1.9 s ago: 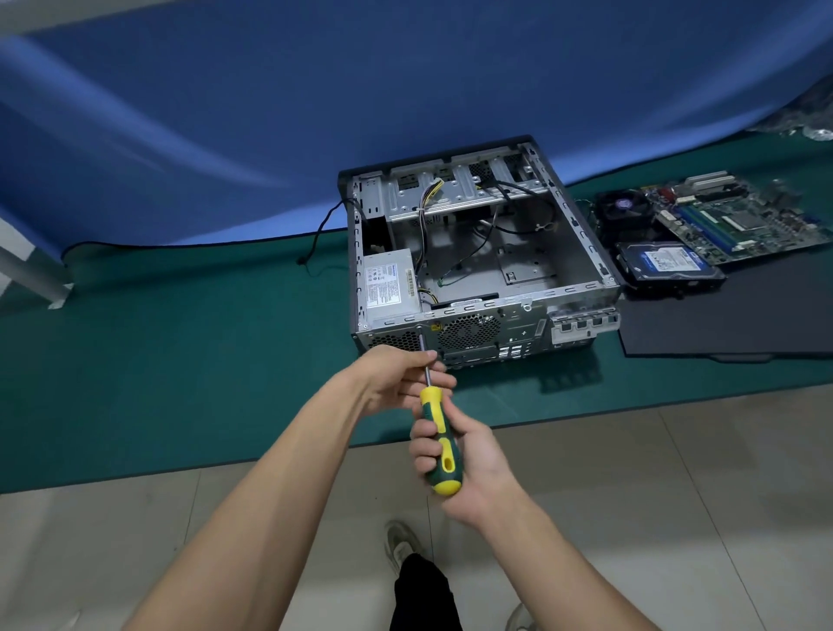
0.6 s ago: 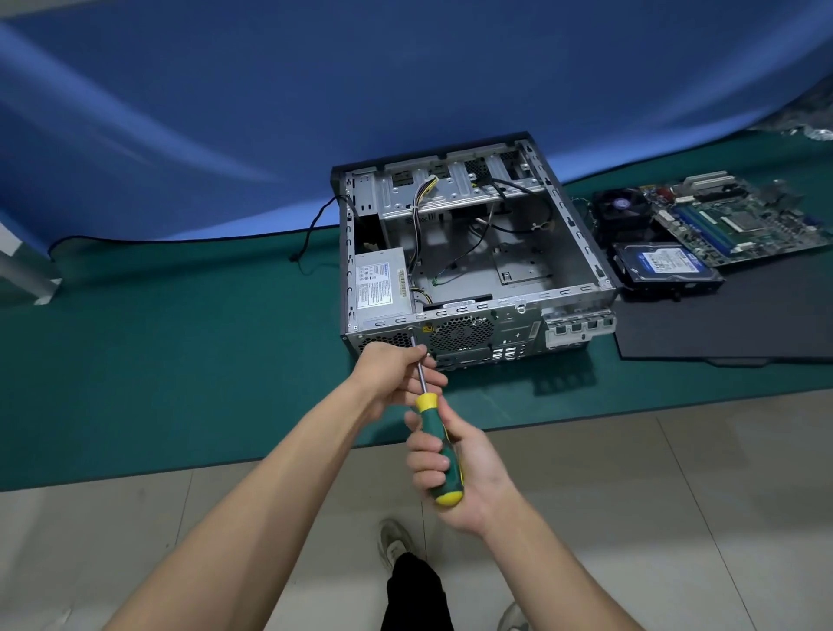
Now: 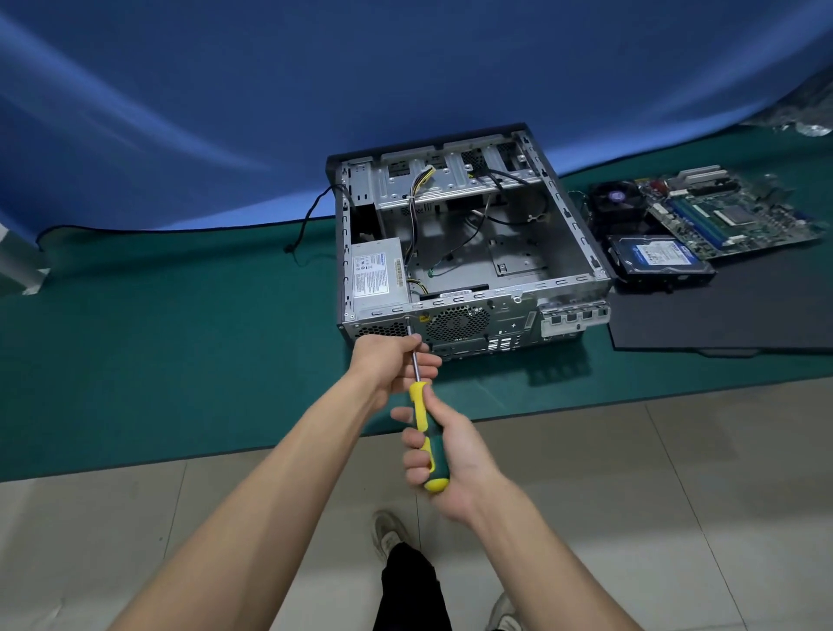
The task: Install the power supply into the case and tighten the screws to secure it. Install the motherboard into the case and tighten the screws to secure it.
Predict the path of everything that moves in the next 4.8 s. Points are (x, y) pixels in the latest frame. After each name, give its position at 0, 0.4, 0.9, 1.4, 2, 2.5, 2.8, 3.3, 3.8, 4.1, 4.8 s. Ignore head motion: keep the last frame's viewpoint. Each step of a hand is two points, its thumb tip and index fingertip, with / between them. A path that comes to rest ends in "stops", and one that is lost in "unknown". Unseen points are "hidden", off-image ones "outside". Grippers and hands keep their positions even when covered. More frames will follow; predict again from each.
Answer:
green and yellow screwdriver: (424, 416) (475, 397) (579, 211) (597, 209) (573, 281) (572, 262) stops
green motherboard: (724, 213) (724, 213) (724, 213) (724, 213) (724, 213) (724, 213) (725, 209) (734, 189) (731, 202) (750, 173) (740, 209)
left hand: (420, 337)/(428, 351) (433, 325)/(448, 338) (503, 164)/(527, 195) (573, 155)/(573, 174) (572, 193)/(580, 187) (573, 204)/(581, 195) (587, 196)/(595, 193) (671, 157)/(679, 176) (703, 174)/(696, 184) (731, 128)/(726, 136) (712, 175)/(695, 193)
right hand: (416, 384)/(392, 419) (459, 367)/(453, 412) (571, 205)/(568, 247) (587, 209)/(597, 217) (584, 255)/(577, 262) (643, 199)/(655, 204) (657, 218)/(671, 206) (681, 187)/(691, 174) (723, 158)/(718, 151) (771, 108)/(768, 102) (759, 182)/(754, 181)

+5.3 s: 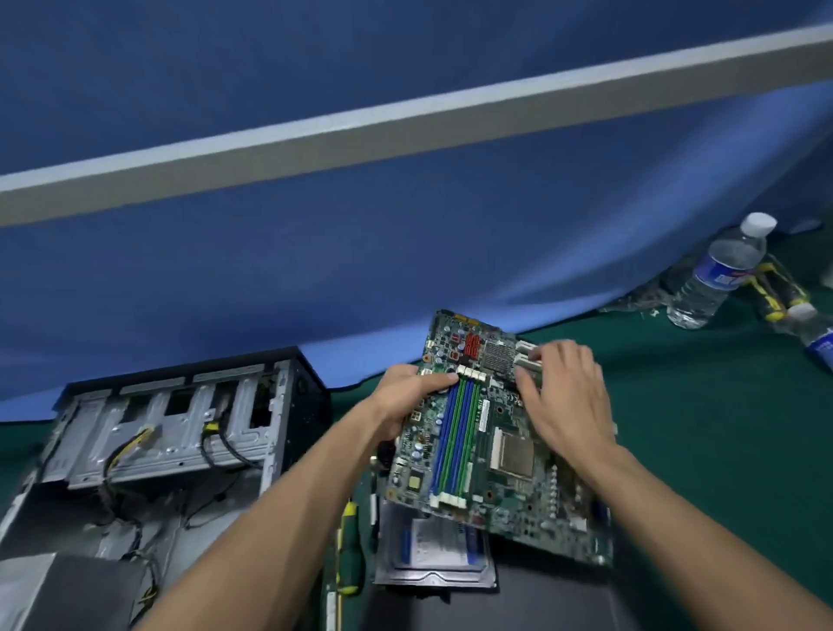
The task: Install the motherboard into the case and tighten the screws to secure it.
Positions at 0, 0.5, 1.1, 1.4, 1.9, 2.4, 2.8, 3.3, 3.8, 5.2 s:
green motherboard: (501, 440) (340, 489) (170, 517) (165, 553) (178, 582) (166, 596) (148, 613) stops
left hand: (462, 381)/(443, 389) (283, 398)/(254, 418) outside/(37, 474) (3, 521)/(19, 528) (48, 546)/(42, 556) (47, 563)/(33, 559) (194, 563)/(190, 585) (227, 549)/(216, 584) (227, 556)/(201, 592) (231, 561)/(201, 597)
right hand: (516, 364)/(531, 356) (346, 365)/(418, 392) (223, 410)/(249, 492) (182, 507)/(260, 493) (227, 543)/(220, 593) (217, 556)/(225, 558) (267, 588)/(260, 608) (324, 568)/(322, 569) (342, 555)/(336, 552) (347, 573)/(341, 567)

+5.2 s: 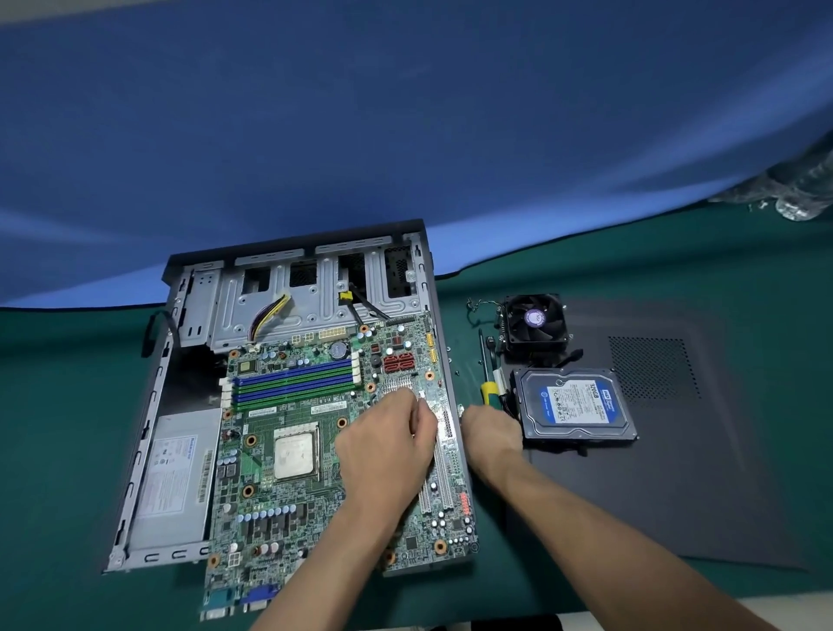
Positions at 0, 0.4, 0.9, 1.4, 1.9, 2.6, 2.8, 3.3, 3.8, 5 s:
green motherboard: (333, 462) (333, 462) (336, 455) (352, 442) (352, 442) (352, 442) (352, 442) (352, 442) (348, 444) (341, 449)
green RAM stick: hidden hidden (487, 405) (376, 372) (240, 379) (251, 340) (232, 331) (279, 366) (266, 346) (257, 367)
left hand: (420, 407)/(416, 431) (418, 404)/(415, 434) (416, 383)/(416, 412) (355, 377)/(352, 364) (194, 367)/(200, 362) (199, 334)/(209, 331) (198, 312)/(204, 311) (176, 315)/(187, 329) (224, 368)/(231, 377) (223, 366)/(233, 391)
right hand: (487, 433)/(475, 430) (473, 433)/(472, 444) (475, 379)/(475, 391) (383, 355)/(381, 400) (273, 387)/(286, 397) (292, 327)/(281, 339) (260, 338)/(252, 347) (268, 340)/(275, 338) (278, 340)/(277, 325) (263, 353)/(251, 342)

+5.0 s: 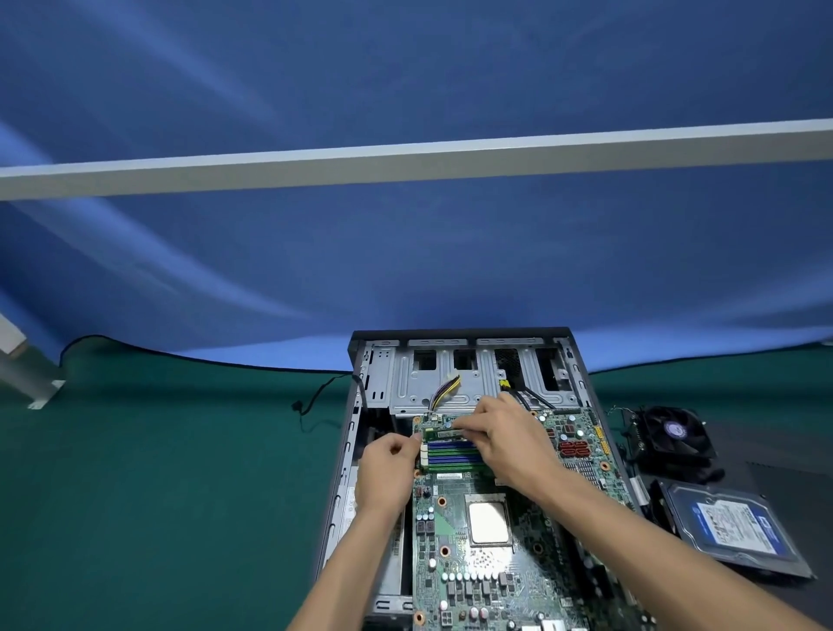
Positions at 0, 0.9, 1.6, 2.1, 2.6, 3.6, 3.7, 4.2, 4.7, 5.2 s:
green motherboard: (518, 527) (518, 524) (522, 526) (522, 526) (522, 526) (518, 527) (517, 529) (515, 533) (497, 546) (513, 564)
green RAM stick: (453, 433) (462, 440) (521, 433) (525, 439) (522, 441) (468, 449) (466, 449) (477, 453) (481, 465) (512, 483)
left hand: (416, 428)/(421, 453) (422, 422)/(413, 436) (518, 424)/(516, 415) (516, 428)/(514, 425) (515, 428)/(512, 424) (415, 426)/(413, 426) (419, 430)/(413, 438) (435, 447)/(424, 444) (426, 442)/(421, 440) (447, 451)/(444, 446)
right hand: (460, 421)/(444, 410) (475, 419)/(472, 412) (534, 424)/(542, 442) (536, 427)/(547, 443) (509, 421)/(543, 441) (436, 426)/(467, 410) (433, 430)/(465, 411) (432, 430)/(475, 421) (427, 434)/(469, 434) (448, 441)/(501, 451)

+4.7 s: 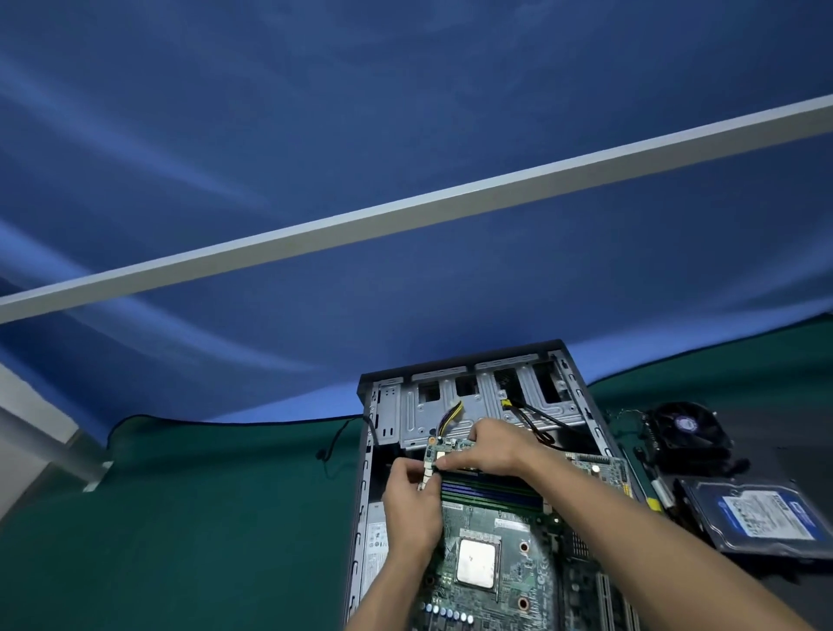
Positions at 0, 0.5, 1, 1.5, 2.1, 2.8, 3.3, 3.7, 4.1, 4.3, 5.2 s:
green motherboard: (510, 562) (528, 578) (525, 580) (493, 558) (498, 526) (525, 480) (530, 483) (550, 486) (536, 493) (525, 520) (487, 528)
green RAM stick: (476, 481) (507, 495) (487, 494) (467, 472) (463, 434) (485, 415) stops
yellow and black power cable bundle: (450, 418) (450, 418) (450, 418) (450, 418) hidden hidden hidden (434, 446) (424, 432) (370, 429) (385, 434)
left hand: (433, 470)/(428, 468) (455, 475)/(450, 471) (455, 472)/(456, 478) (425, 455)/(426, 463) (425, 433)/(420, 424) (429, 424)/(425, 432) (404, 436)/(419, 442) (438, 454)/(432, 429) (425, 440)/(420, 443) (385, 437)/(386, 447) (382, 441)/(377, 444)
right hand: (431, 461)/(473, 456) (453, 465)/(504, 469) (484, 481)/(517, 436) (456, 465)/(502, 454) (472, 429)/(497, 393) (574, 449)/(601, 427) (585, 458)/(599, 418) (615, 461)/(631, 427) (607, 475)/(632, 444) (598, 490)/(615, 462) (545, 520)/(563, 513)

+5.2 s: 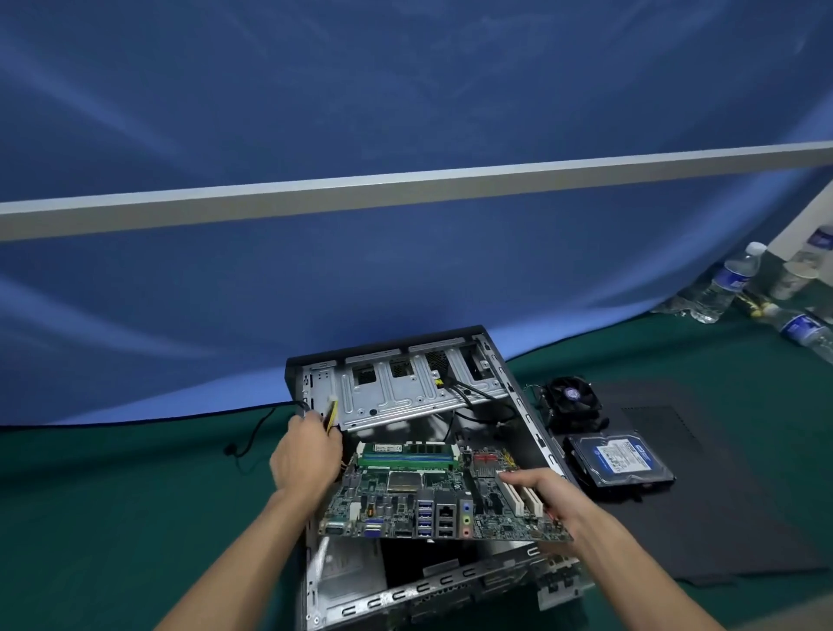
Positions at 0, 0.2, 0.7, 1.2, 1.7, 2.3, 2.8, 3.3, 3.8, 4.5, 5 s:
green motherboard: (440, 492) (438, 486) (463, 492) (463, 495) (455, 493) (456, 489) (444, 474) (445, 461) (456, 455) (461, 457) (459, 470)
left hand: (329, 423)/(321, 427) (358, 405)/(352, 409) (466, 444)/(444, 438) (479, 438)/(445, 467) (456, 436)/(445, 452) (454, 429)/(456, 415) (389, 433)/(375, 442) (371, 448)/(372, 455) (378, 451)/(377, 454) (387, 451)/(387, 453) (402, 452)/(396, 471)
right hand: (493, 476)/(499, 471) (493, 470)/(503, 465) (491, 472)/(492, 476) (489, 473)/(493, 479) (491, 469)/(499, 469) (490, 466)/(494, 466) (486, 452)/(492, 457) (491, 444)/(487, 451) (499, 445)/(495, 442) (516, 484)/(510, 474) (502, 484)/(496, 482)

